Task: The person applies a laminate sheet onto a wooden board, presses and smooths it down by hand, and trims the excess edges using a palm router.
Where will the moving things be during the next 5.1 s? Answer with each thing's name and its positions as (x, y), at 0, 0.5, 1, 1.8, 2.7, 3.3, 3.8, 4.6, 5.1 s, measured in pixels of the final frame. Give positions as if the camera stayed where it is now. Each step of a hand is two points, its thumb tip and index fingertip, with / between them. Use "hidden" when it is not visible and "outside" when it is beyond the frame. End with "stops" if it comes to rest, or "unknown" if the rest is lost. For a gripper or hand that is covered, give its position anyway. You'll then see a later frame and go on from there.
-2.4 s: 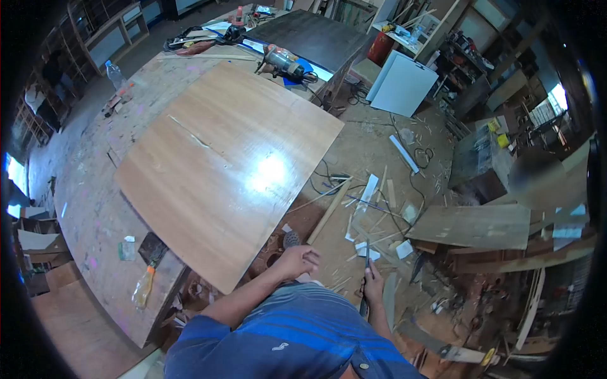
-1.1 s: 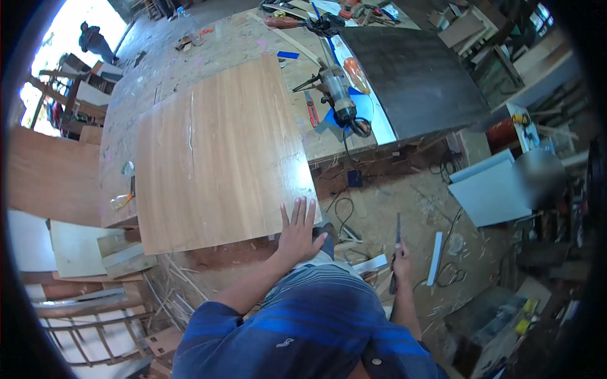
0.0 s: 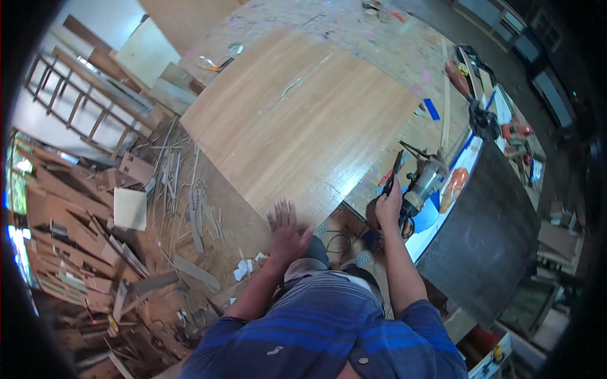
large blue laminate sheet with dark backing: (484, 232) (484, 232) (484, 232) (484, 232) (484, 232) (484, 232) (492, 247) (490, 249) (504, 254)
metal file with black and red handle: (393, 176) (382, 179) stops
left hand: (313, 229)/(292, 203) (295, 191)/(272, 168) (297, 161)/(279, 137) (243, 104)/(227, 95) (222, 196)/(218, 193) (302, 260)/(304, 265) (431, 293)/(442, 274) (515, 281)/(521, 259) (459, 364)/(478, 332)
right hand: (386, 195)/(397, 175) (372, 213)/(380, 195) (363, 238)/(371, 228) (346, 200)/(355, 189) (347, 127)/(362, 116) (444, 296)/(462, 281) (463, 303)/(470, 290) (471, 347)/(502, 323) (508, 340)/(550, 312)

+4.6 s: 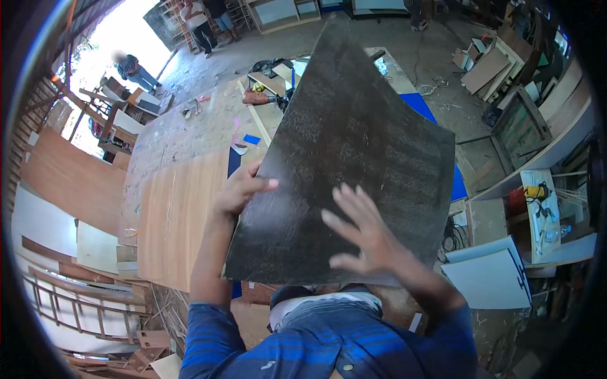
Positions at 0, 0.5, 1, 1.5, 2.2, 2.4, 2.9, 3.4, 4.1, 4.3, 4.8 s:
large blue laminate sheet with dark backing: (346, 171) (318, 167) (249, 219) (165, 311) (145, 369) (135, 371) (141, 373) outside outside outside outside
left hand: (274, 183)/(284, 162) (222, 285)/(230, 252) outside/(192, 376) outside unknown
right hand: (330, 266)/(322, 217) (267, 231)/(256, 161) (318, 128)/(336, 98) (135, 326)/(162, 299) outside/(142, 363) (132, 340)/(116, 307) outside/(102, 370) (140, 338)/(150, 334) (283, 340)/(290, 339) (253, 353)/(267, 359) (137, 319)/(142, 317)

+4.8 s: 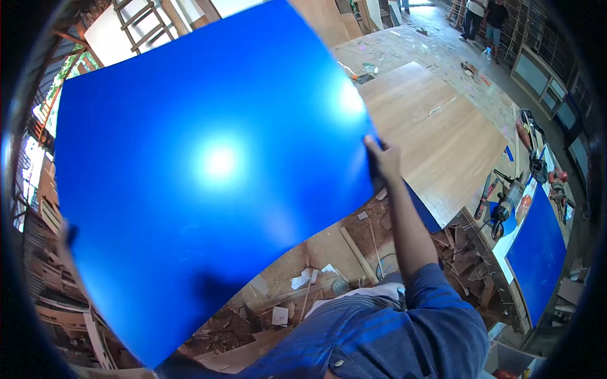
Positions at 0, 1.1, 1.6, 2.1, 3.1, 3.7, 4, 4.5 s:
large blue laminate sheet with dark backing: (213, 171) (350, 97) (359, 150) (343, 169) (344, 180) (348, 155) (368, 74) (315, 33)
left hand: (82, 223)/(78, 206) (231, 103)/(240, 104) (297, 102)/(301, 109) (305, 102)/(305, 108) (303, 111)/(300, 115) (301, 87)/(302, 96) (279, 53)/(284, 62) (252, 4)/(261, 4)
right hand: (366, 138)/(364, 141) (451, 138)/(445, 142) (435, 231)/(437, 232) (434, 237)/(445, 238) (429, 247)/(438, 246) (448, 241)/(450, 245) (454, 249)/(463, 249) (538, 260)/(541, 273)

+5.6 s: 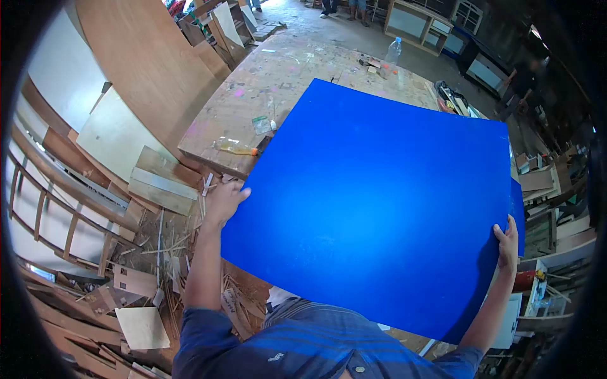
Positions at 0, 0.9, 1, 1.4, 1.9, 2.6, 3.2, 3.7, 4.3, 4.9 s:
large blue laminate sheet with dark backing: (379, 199) (378, 149) (379, 155) (378, 163) (378, 144) (368, 154) (374, 159) (372, 161) (375, 163) (374, 169)
left hand: (251, 189)/(251, 190) (254, 195)/(257, 192) (254, 204)/(257, 201) (256, 223)/(259, 221) (255, 170)/(258, 168) (253, 227)/(253, 225) stops
right hand: (497, 228)/(504, 213) (521, 175)/(528, 170) (518, 178)/(522, 170) (508, 176)/(511, 170) (526, 172)/(531, 168) (513, 171)/(520, 163) (505, 175)/(509, 166) (505, 173)/(509, 165) (506, 171)/(510, 162) (501, 175)/(503, 166)

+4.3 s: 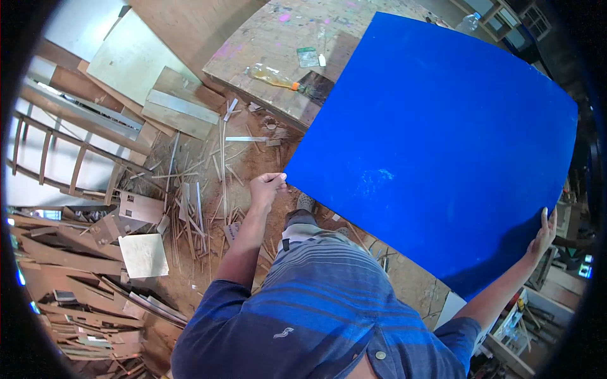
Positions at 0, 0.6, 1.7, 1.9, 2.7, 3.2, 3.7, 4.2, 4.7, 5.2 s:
large blue laminate sheet with dark backing: (441, 147) (438, 153) (442, 152) (441, 147) (437, 152) (434, 153) (445, 172) (445, 175) (447, 178) (441, 177)
right hand: (547, 211)/(552, 203) (542, 212)/(545, 203) (542, 210)/(547, 202) (542, 206)/(546, 197) (532, 199)/(536, 192) (527, 199)/(530, 191) (526, 199)/(530, 194) (519, 201)/(523, 195) (516, 202)/(520, 199) (508, 204)/(513, 201)

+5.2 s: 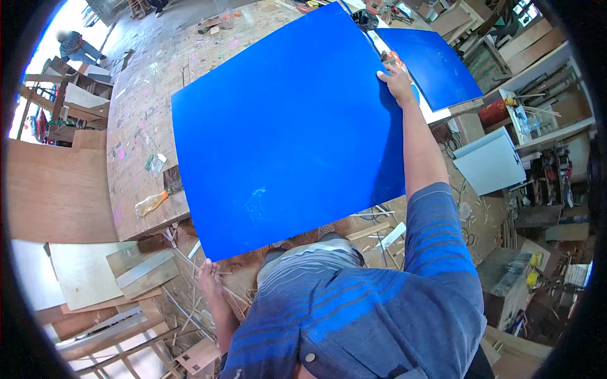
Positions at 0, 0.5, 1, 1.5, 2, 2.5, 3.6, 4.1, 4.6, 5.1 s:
large blue laminate sheet with dark backing: (289, 137) (289, 140) (283, 137) (291, 140) (292, 141) (283, 143) (266, 145) (263, 142) (263, 140) (266, 131)
left hand: (207, 260)/(208, 258) (206, 261)/(207, 258) (207, 261)/(207, 259) (205, 261)/(206, 260) (205, 261)/(206, 259) (206, 261)/(207, 261) (208, 260)/(209, 260) (197, 232)/(197, 233) (183, 177)/(186, 178) (191, 210)/(194, 216)
right hand: (376, 74)/(380, 65) (374, 79)/(375, 73) (372, 85)/(374, 83) (389, 129)/(388, 128) (401, 156)/(400, 156) (400, 155)/(398, 155) (410, 182)/(410, 182) (411, 181)/(411, 179) (410, 182)/(410, 182) (344, 98)/(347, 85)

